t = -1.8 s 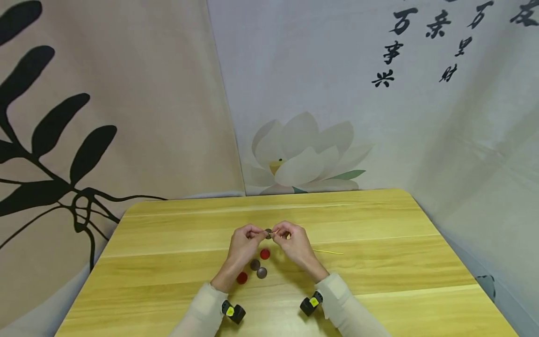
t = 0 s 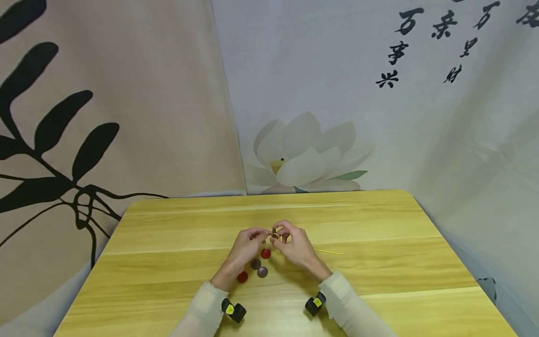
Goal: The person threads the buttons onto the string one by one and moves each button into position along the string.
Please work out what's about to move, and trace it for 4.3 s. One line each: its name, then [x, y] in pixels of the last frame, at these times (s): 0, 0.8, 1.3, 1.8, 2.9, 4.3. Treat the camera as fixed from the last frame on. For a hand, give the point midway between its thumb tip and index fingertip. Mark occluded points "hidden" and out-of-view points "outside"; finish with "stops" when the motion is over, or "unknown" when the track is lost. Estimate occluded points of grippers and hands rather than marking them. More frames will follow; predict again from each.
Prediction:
gray-brown button: [275, 233] [275, 233] [277, 234] [280, 233] [281, 236] [285, 237]
right hand: [267, 234] [268, 235] [270, 235] [274, 236] [275, 237] [279, 237]

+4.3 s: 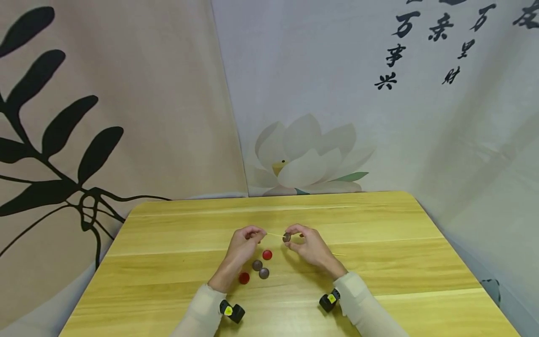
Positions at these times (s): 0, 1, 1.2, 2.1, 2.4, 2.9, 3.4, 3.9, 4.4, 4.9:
gray-brown button: [286, 238] [292, 244] [293, 245] [297, 247] [297, 248] [297, 248] [296, 249] [296, 249] hidden hidden
yellow string: [297, 236] [297, 244] [298, 246] [296, 246] [295, 246] [295, 247] [295, 247] [294, 247] [292, 248] [290, 249]
right hand: [280, 239] [286, 244] [287, 246] [291, 249] [292, 250] [291, 250] [291, 250] [289, 248] [275, 237] [265, 235]

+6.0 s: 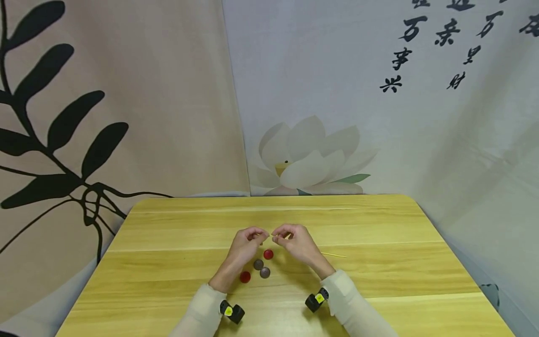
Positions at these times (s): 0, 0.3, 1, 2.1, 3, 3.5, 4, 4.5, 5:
red button: [269, 254] [269, 254] [269, 254] [269, 253] [268, 254] [268, 254] [269, 248] [268, 244] [266, 238]
yellow string: [288, 239] [288, 239] [293, 250] stops
left hand: [262, 234] [262, 234] [260, 242] [265, 251] [262, 253] [261, 253] [261, 246] [260, 243] [258, 238]
right hand: [268, 238] [268, 238] [276, 236] [281, 238] [280, 238] [279, 239] [279, 238] [278, 236] [277, 234]

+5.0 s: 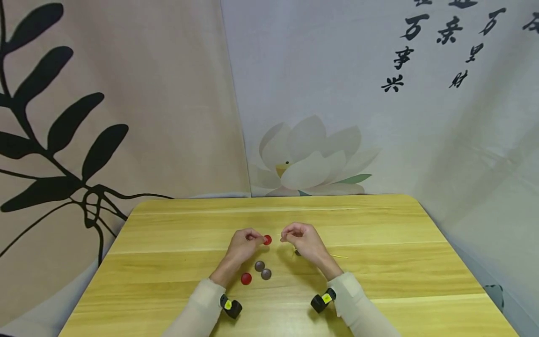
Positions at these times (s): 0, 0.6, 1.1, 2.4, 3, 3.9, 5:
right hand: [278, 235] [276, 236] [275, 237] [274, 239] [270, 240] [271, 236] [267, 239]

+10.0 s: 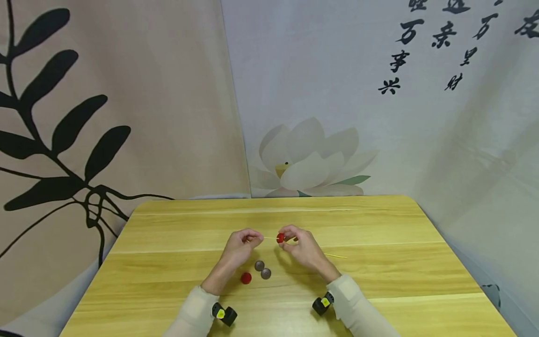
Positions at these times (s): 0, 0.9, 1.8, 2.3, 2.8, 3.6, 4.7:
red button: [280, 238] [283, 241] [287, 246] [290, 247] [291, 249] [292, 250] hidden
yellow string: [294, 240] [295, 239] [295, 243] [296, 244] [297, 244] [297, 246] [290, 250]
right hand: [274, 239] [277, 241] [283, 246] [284, 248] [286, 250] [288, 251] [278, 241]

